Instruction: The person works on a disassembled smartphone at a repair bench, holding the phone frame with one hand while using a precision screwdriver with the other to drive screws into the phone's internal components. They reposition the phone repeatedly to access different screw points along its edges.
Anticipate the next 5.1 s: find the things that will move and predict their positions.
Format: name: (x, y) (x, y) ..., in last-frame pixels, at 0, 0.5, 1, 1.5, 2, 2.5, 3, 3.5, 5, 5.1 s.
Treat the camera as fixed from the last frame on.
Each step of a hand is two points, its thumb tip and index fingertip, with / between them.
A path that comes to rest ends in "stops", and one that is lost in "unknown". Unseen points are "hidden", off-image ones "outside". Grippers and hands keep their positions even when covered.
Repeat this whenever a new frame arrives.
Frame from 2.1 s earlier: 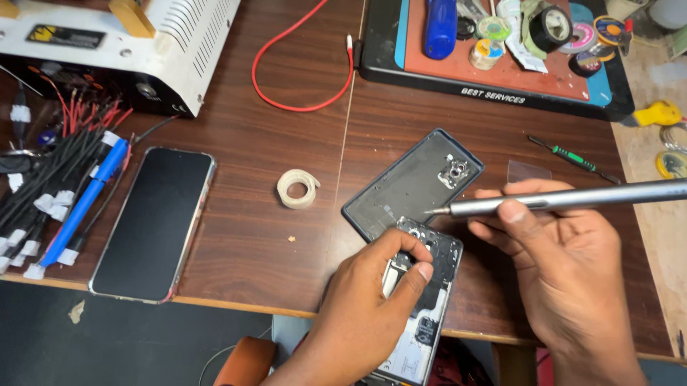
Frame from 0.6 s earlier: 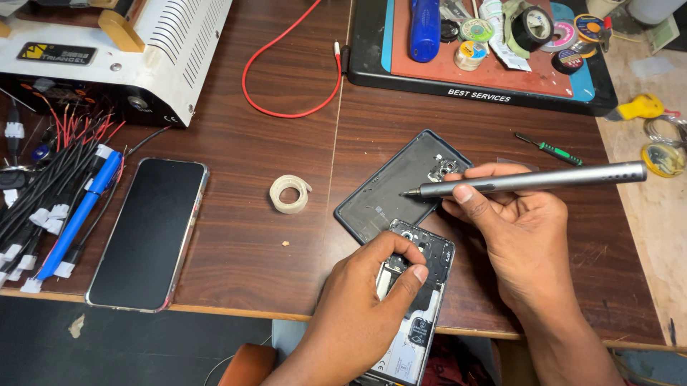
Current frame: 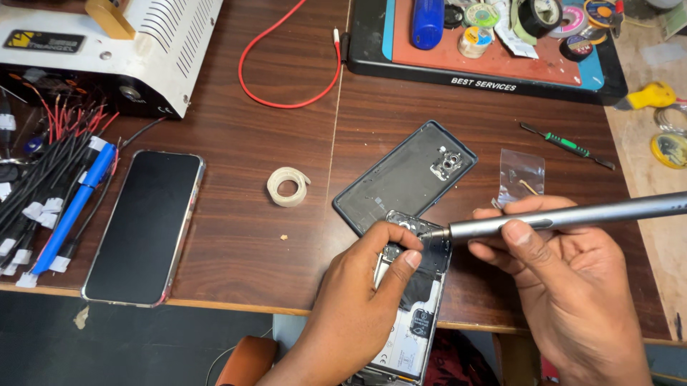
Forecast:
silver electric precision screwdriver: (564, 219) (559, 228) (560, 231) (571, 244) (563, 266) (557, 265) (554, 251) (554, 235) (479, 146) (477, 148)
left hand: (414, 254)/(411, 255) (415, 252)/(409, 252) (414, 254)/(408, 255) (413, 258)/(392, 218) (415, 257)/(407, 220) stops
right hand: (515, 226)/(508, 207) (503, 238)/(498, 221) (502, 242)/(499, 222) (510, 243)/(519, 223) (496, 245)/(522, 227) (487, 248)/(510, 229) (463, 245)/(482, 222) (468, 238)/(483, 219) (421, 177)/(423, 160) (419, 178)/(421, 161)

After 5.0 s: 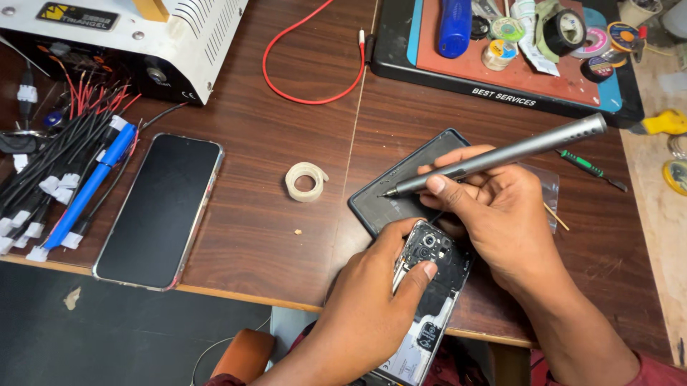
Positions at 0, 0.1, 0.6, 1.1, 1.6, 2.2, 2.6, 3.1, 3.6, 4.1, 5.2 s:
silver electric precision screwdriver: (496, 158) (494, 159) (558, 207) (552, 221) (552, 230) (546, 231) (549, 233) (562, 236) (569, 238) (570, 244) (609, 307)
left hand: (427, 265)/(416, 226) (426, 265)/(414, 226) (415, 249)/(404, 235) (417, 249)/(406, 248) (424, 253)/(409, 251) (425, 257)/(411, 251) (424, 257)/(412, 254) (427, 261)/(411, 251) (429, 264)/(421, 253) (428, 260)/(419, 258) (424, 275)/(398, 207)
right hand: (435, 183)/(438, 167) (433, 184)/(435, 167) (519, 212)/(508, 199) (506, 232)/(500, 215) (504, 238)/(496, 224) (508, 237)/(498, 226) (508, 240)/(499, 226) (503, 245)/(504, 227) (514, 242)/(510, 226) (513, 248)/(514, 229) (549, 279)/(583, 270)

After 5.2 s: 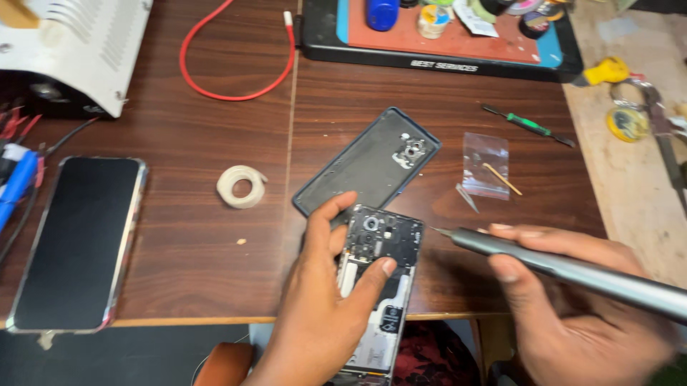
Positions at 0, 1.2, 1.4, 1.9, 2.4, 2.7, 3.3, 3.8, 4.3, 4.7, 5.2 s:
silver electric precision screwdriver: (564, 269) (558, 258) (557, 258) (558, 256) (556, 211) (470, 141) (522, 157) (507, 213) (519, 216) (532, 221) (544, 278)
left hand: (386, 263)/(352, 197) (390, 265)/(361, 201) (390, 267)/(362, 202) (392, 265)/(363, 201) (392, 263)/(362, 199) (389, 267)/(359, 202) (388, 249)/(388, 244) (384, 247)/(382, 236) (386, 248)/(380, 246) (387, 250)/(378, 245) (388, 255)/(369, 220)
right hand: (505, 249)/(536, 236) (467, 241)/(485, 222) (468, 241)/(485, 222) (467, 243)/(485, 224) (481, 213)/(497, 189) (404, 160)/(409, 138) (460, 170)/(457, 153) (476, 222)/(464, 208) (474, 226)/(466, 210) (476, 234)/(473, 214) (481, 266)/(498, 250)

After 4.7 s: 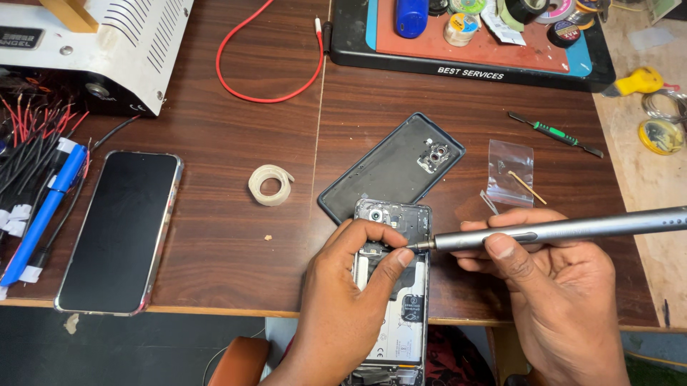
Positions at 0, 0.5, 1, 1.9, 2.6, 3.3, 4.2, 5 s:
disassembled smartphone frame: (391, 287) (391, 288) (392, 289) (393, 289) (393, 289) (398, 337) (337, 279) (324, 229)
silver electric precision screwdriver: (556, 231) (568, 288) (561, 288) (559, 281) (557, 281) (549, 194) (469, 159) (538, 168)
left hand: (407, 253)/(398, 247) (409, 258)/(390, 222) (411, 261)/(391, 225) (412, 263)/(394, 222) (414, 263)/(393, 221) (411, 335)/(364, 264) (292, 261)/(319, 228) (323, 221)/(285, 166)
right hand: (497, 241)/(495, 221) (503, 273)/(521, 258) (483, 276)/(498, 257) (475, 272)/(488, 252) (476, 272)/(488, 253) (475, 202)/(489, 182) (398, 181)/(404, 161) (475, 176)/(476, 158)

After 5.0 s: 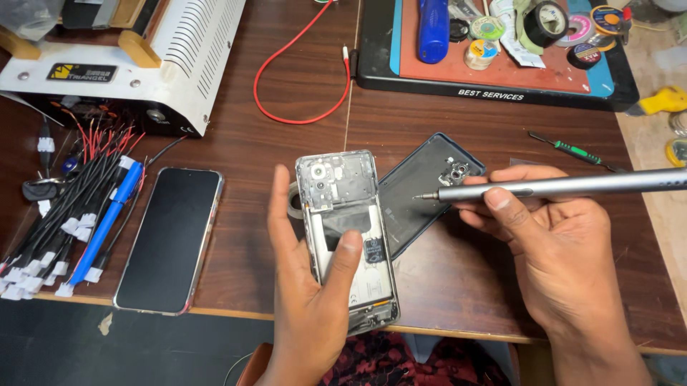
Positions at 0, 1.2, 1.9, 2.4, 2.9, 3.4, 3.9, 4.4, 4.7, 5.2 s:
disassembled smartphone frame: (349, 241) (361, 227) (358, 227) (359, 228) (362, 229) (366, 215) stops
silver electric precision screwdriver: (558, 187) (517, 203) (511, 208) (508, 209) (514, 209) (567, 313) (547, 335) (546, 334) (553, 330) (560, 301)
left hand: (348, 234)/(314, 181) (390, 234)/(389, 222) (390, 236)/(388, 224) (391, 236)/(389, 225) (397, 241)/(390, 221) (400, 226)/(392, 195) (396, 224)/(388, 195) (393, 225)/(385, 193) (392, 223)/(382, 191) (392, 225)/(388, 198)
right hand: (495, 193)/(496, 176) (476, 212)/(466, 199) (477, 214)/(464, 202) (478, 214)/(465, 204) (480, 216)/(467, 204) (501, 293)/(526, 281) (476, 301)/(500, 289) (464, 300)/(483, 287) (474, 298)/(491, 289) (497, 286)/(509, 273)

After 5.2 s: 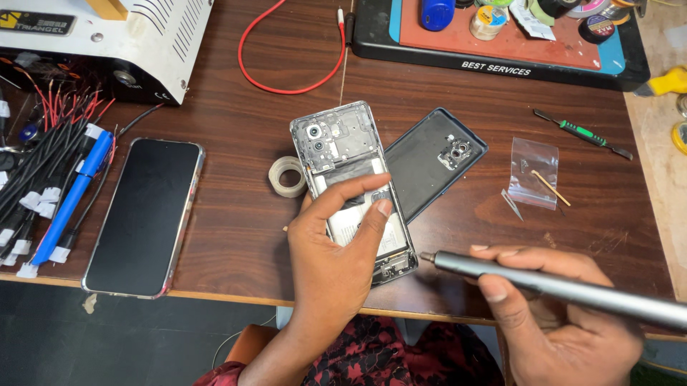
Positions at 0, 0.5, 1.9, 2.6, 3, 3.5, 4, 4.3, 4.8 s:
disassembled smartphone frame: (354, 195) (369, 203) (367, 203) (358, 199) stops
silver electric precision screwdriver: (558, 287) (558, 218) (557, 225) (570, 272) (560, 295) (560, 297) (562, 301) (559, 301) (557, 305)
left hand: (387, 207)/(383, 178) (407, 222)/(406, 199) (408, 219)/(403, 207) (393, 208)/(386, 176) stops
right hand: (493, 271)/(506, 258) (502, 213)/(510, 196) (496, 217)/(510, 197) (512, 254)/(532, 241) (491, 276)/(505, 264) (486, 280)/(500, 267) (487, 282)/(499, 268) (483, 282)/(496, 268) (469, 282)/(482, 268)

